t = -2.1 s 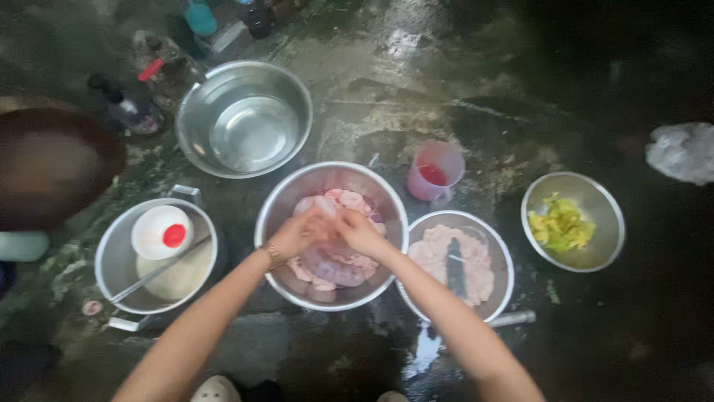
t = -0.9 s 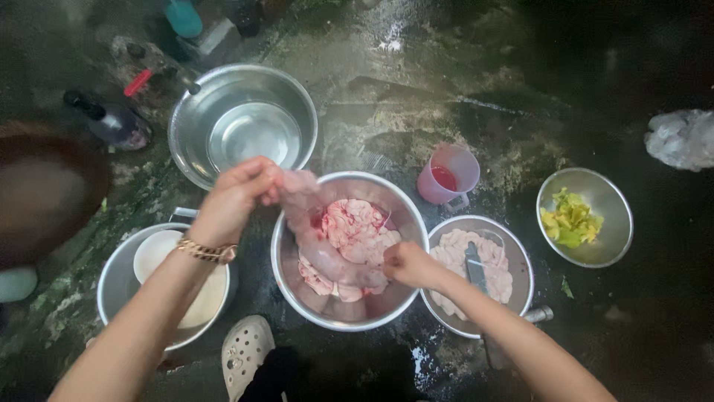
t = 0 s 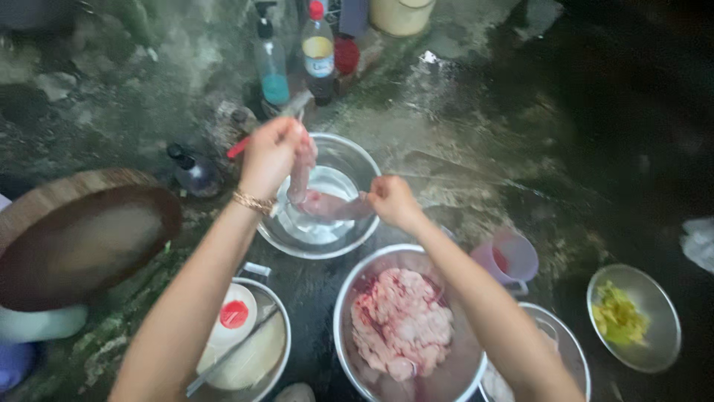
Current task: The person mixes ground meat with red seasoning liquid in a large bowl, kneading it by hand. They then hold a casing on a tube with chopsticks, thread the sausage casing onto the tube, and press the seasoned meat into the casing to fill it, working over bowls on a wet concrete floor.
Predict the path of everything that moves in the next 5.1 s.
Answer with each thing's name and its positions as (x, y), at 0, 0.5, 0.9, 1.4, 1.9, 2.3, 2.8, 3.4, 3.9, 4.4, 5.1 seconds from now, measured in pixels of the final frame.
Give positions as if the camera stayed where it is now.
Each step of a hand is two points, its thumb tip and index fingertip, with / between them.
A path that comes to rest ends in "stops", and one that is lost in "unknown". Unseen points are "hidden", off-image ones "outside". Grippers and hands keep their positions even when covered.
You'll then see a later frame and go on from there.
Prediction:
pile of pale pink intestine casings: (399, 322) (399, 322) (399, 322) (399, 322) (399, 322) (399, 322) (391, 324) (390, 327) (401, 325) (439, 337) (403, 326)
left hand: (299, 122)/(306, 140) (299, 186)/(295, 179) (319, 215)/(314, 216) (307, 250)/(308, 246) (284, 201)/(284, 195) (361, 293)/(373, 284) (354, 314)/(366, 308) (367, 345)/(373, 330) (414, 314)/(412, 320) (475, 291)/(481, 307) (388, 290)/(388, 288)
right hand: (363, 195)/(374, 200) (355, 202)/(357, 203) (352, 216)/(355, 215) (335, 250)/(335, 245) (366, 228)/(352, 212) (458, 327)/(461, 322) (493, 335)/(489, 328) (448, 347)/(443, 339) (404, 342)/(397, 309) (412, 312)/(403, 305) (420, 305)/(410, 311)

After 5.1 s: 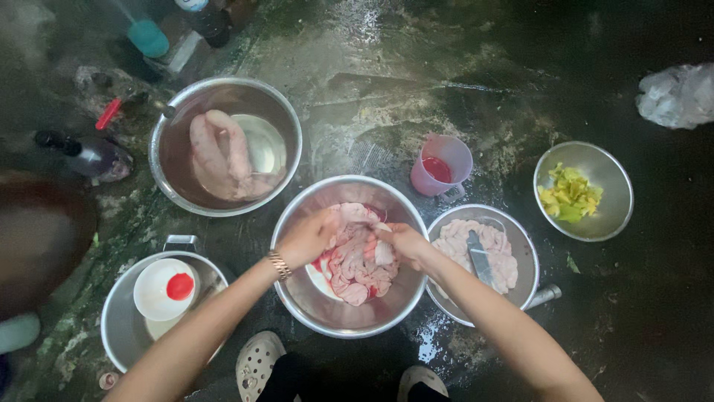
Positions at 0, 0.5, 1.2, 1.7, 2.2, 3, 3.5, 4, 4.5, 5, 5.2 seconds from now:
pink plastic measuring jug: (442, 165) (442, 165) (442, 165) (442, 165) (442, 165) (442, 165) (442, 165) (442, 165) (434, 172) (426, 167) (426, 169)
left hand: (335, 223)/(337, 222) (365, 262)/(365, 236) (349, 250)/(350, 237) (340, 239)/(342, 236) (331, 234)/(335, 230) (349, 267)/(358, 258) (341, 253)/(338, 246) (333, 247)/(329, 244) (326, 254)/(333, 244) (330, 248)/(328, 236) (324, 261)/(325, 246)
right hand: (376, 230)/(369, 238) (373, 221)/(363, 227) (375, 218)/(364, 228) (360, 242)/(356, 238) (344, 255)/(336, 245) (353, 270)/(352, 275) (358, 269)/(352, 271) (394, 214)/(395, 208) (450, 179)/(449, 186) (445, 185)/(446, 185) (446, 183)/(444, 181)

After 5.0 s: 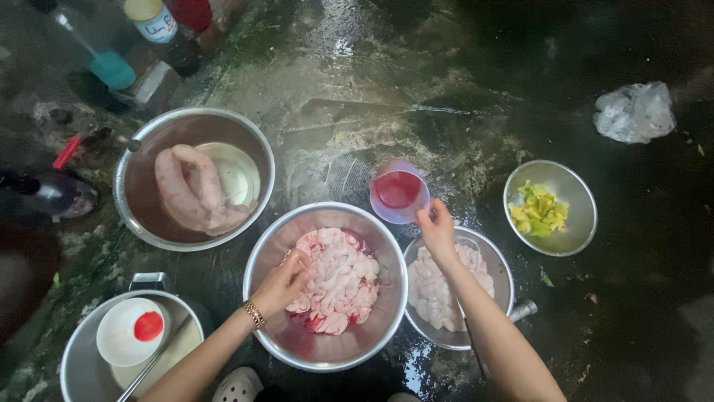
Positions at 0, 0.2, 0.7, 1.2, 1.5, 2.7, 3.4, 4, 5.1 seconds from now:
pile of pale pink intestine casings: (332, 279) (331, 278) (314, 267) stops
pink plastic measuring jug: (399, 191) (399, 193) (408, 192) (400, 178) (290, 236) outside outside outside outside
small white bowl: (133, 332) (133, 332) (133, 332) (133, 332) (133, 332) (133, 332) (133, 332) (152, 288) (122, 352)
left hand: (307, 275)/(305, 263) (302, 288)/(302, 273) (294, 287)/(298, 285) (295, 289)/(302, 275) (212, 307)/(214, 287) outside outside outside outside
right hand: (419, 207)/(419, 207) (419, 205)/(417, 203) (421, 200)/(422, 212) (423, 205)/(421, 198) (334, 230)/(330, 232) (191, 398)/(201, 399) outside (182, 277)/(201, 275) (164, 316)/(178, 318)

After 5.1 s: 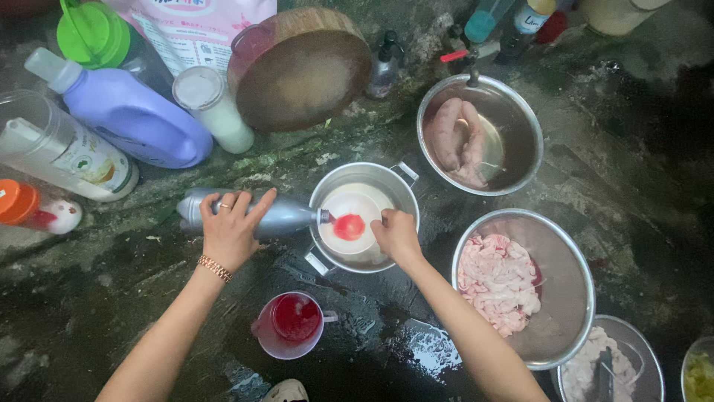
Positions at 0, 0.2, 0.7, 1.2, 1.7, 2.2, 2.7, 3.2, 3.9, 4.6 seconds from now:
small white bowl: (350, 221) (349, 222) (348, 223) (348, 222) (348, 223) (349, 223) (350, 222) (342, 226) (293, 268) (298, 283)
open dark plastic bottle: (252, 212) (251, 211) (249, 210) (249, 206) (250, 203) (251, 203) (275, 212) (236, 211) (192, 227) (199, 233)
left hand: (253, 237)/(273, 191) (250, 235)/(273, 191) (247, 231)/(274, 190) (248, 228)/(275, 187) (249, 222)/(278, 186) (250, 221)/(279, 186) (273, 237)/(276, 189) (266, 234)/(218, 194) (233, 234)/(166, 215) (259, 283)/(252, 272)
right hand: (376, 221)/(380, 230) (375, 220)/(379, 232) (374, 222)/(375, 231) (374, 222)/(374, 230) (374, 222)/(373, 230) (374, 223)/(375, 232) (376, 222)/(373, 227) (373, 225)/(370, 228) (331, 269)/(329, 250) (330, 279)/(332, 274)

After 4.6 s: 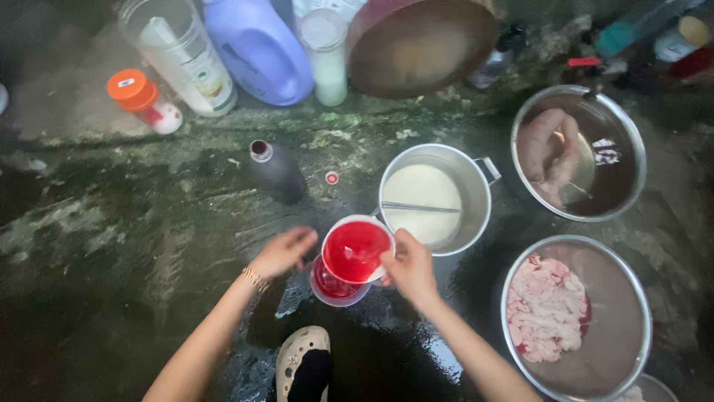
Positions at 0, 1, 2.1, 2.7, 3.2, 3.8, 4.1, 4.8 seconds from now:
pink plastic measuring jug: (338, 283) (358, 267) stops
small white bowl: (358, 249) (439, 223) (421, 225) (385, 235) (366, 242) (440, 208) (433, 211) (386, 237)
left hand: (314, 237)/(307, 225) (337, 256)/(351, 236) (320, 238)/(321, 219) (319, 241)/(319, 221) (320, 256)/(325, 230) (323, 259)/(328, 237) (320, 259)/(326, 236) (327, 265)/(331, 235)
right hand: (383, 255)/(386, 251) (456, 219)/(459, 203) (445, 232)/(439, 220) (413, 242)/(411, 216) (398, 257)/(388, 230) (451, 215)/(462, 208) (448, 220)/(454, 205) (409, 251)/(414, 241)

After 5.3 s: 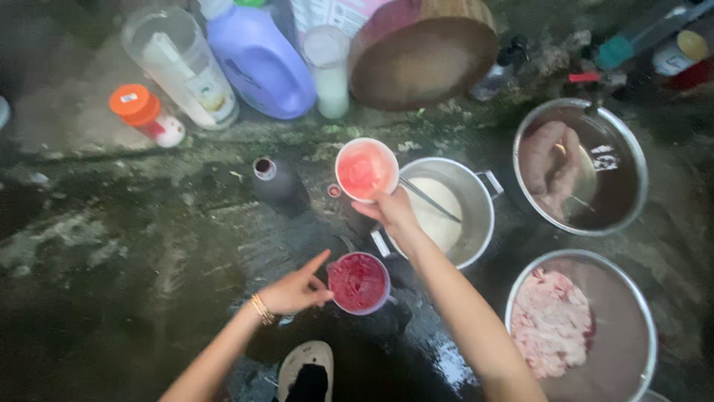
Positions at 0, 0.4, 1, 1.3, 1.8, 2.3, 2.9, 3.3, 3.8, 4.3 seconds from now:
pink plastic measuring jug: (358, 283) (358, 284) (358, 289) (360, 293) (429, 336) (466, 330) (459, 322) stops
small white bowl: (367, 170) (343, 156) (428, 238) (438, 236) stops
pair of metal chopsticks: (430, 200) (430, 200) (430, 200) (439, 201) outside (568, 383) (561, 371) (553, 368) (562, 385) (566, 380)
left hand: (330, 296)/(326, 250) (341, 297)/(334, 259) (336, 297)/(339, 259) (329, 295)/(341, 264) (394, 332)/(408, 300) (431, 327)/(439, 294) (426, 322)/(427, 289) (423, 316)/(423, 286) (416, 316)/(418, 286) (407, 321)/(418, 288)
right hand: (370, 191)/(370, 179) (349, 180)/(355, 172) (444, 238)/(452, 239) (410, 201)/(414, 195) (568, 304)/(560, 296) (471, 355)/(467, 343) (463, 345)/(461, 336) (463, 338)/(457, 332) (461, 344)/(459, 340) (463, 342)/(459, 334)

